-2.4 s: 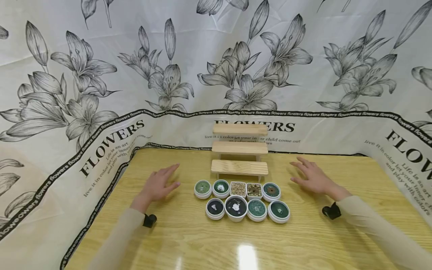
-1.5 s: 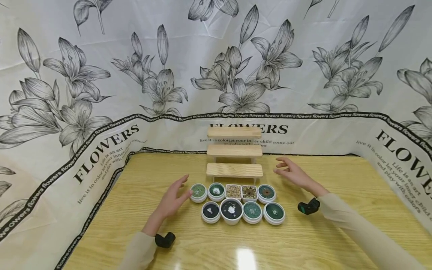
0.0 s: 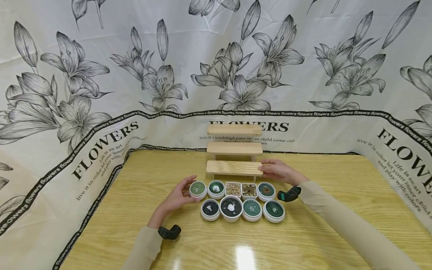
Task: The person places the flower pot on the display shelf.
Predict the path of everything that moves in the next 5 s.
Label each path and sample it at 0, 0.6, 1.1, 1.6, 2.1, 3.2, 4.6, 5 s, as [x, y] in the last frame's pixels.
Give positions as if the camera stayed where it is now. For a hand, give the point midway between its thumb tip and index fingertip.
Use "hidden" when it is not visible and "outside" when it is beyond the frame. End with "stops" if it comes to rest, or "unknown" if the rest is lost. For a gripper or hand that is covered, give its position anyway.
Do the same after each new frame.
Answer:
round white pot with light green top: [198, 190] [197, 190] [198, 190] [198, 190] [195, 182] [201, 164] [224, 150] [229, 141]
left hand: [205, 187] [206, 188] [206, 189] [207, 189] [204, 182] [210, 165] [232, 150] [237, 141]

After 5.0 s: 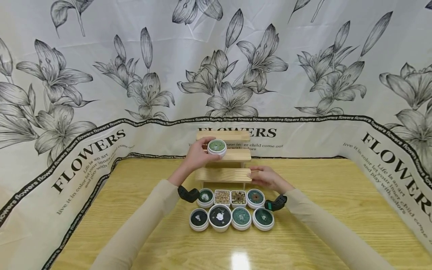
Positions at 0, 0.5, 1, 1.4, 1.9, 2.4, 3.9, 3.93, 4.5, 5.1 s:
round white pot with light green top: [217, 147] [225, 141] [230, 133] [234, 130] [239, 130] stops
left hand: [225, 147] [233, 141] [238, 132] [243, 130] [246, 129] [246, 129] [242, 134] [242, 134] [237, 148] [234, 166]

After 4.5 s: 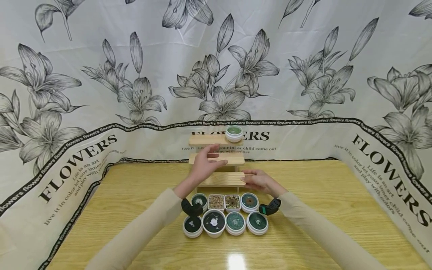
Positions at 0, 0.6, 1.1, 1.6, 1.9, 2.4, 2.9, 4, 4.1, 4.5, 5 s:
left hand: [230, 151] [228, 170] [224, 178] [221, 186] [215, 193] [205, 198] [199, 209] [202, 223] stops

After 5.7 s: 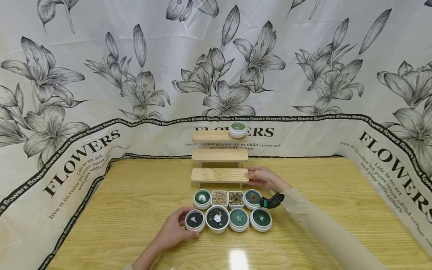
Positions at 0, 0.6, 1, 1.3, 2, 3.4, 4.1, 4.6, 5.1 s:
small round white pot with black top: [194, 221] [189, 213] [193, 204] [195, 200] [204, 185] [217, 172] [223, 161] [225, 156] [224, 147]
left hand: [204, 220] [198, 213] [202, 204] [204, 200] [212, 186] [225, 173] [231, 162] [233, 156] [232, 148]

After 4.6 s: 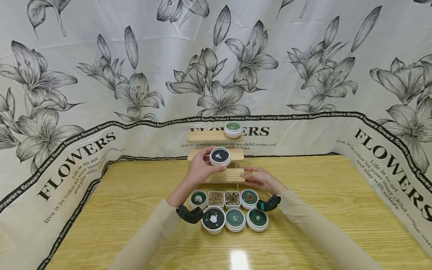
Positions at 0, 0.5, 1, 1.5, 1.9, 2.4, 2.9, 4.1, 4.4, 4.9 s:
small round white pot with black top: [220, 156] [219, 147] [215, 142] [213, 134] [211, 131] [213, 129] stops
left hand: [228, 156] [227, 148] [222, 142] [221, 135] [219, 131] [220, 129] [221, 129] [216, 130] [215, 135] [213, 147]

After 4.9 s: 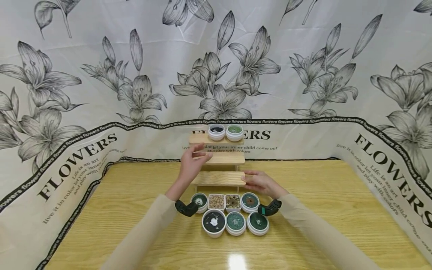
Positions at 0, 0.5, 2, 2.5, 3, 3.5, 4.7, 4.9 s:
round white pot with dark green top and white patch: [199, 202] [199, 202] [199, 202] [199, 202] [199, 202] [199, 202] [190, 191] [190, 187]
left hand: [215, 149] [212, 164] [204, 192] [206, 199] [207, 200] [207, 201] [198, 191] [198, 187]

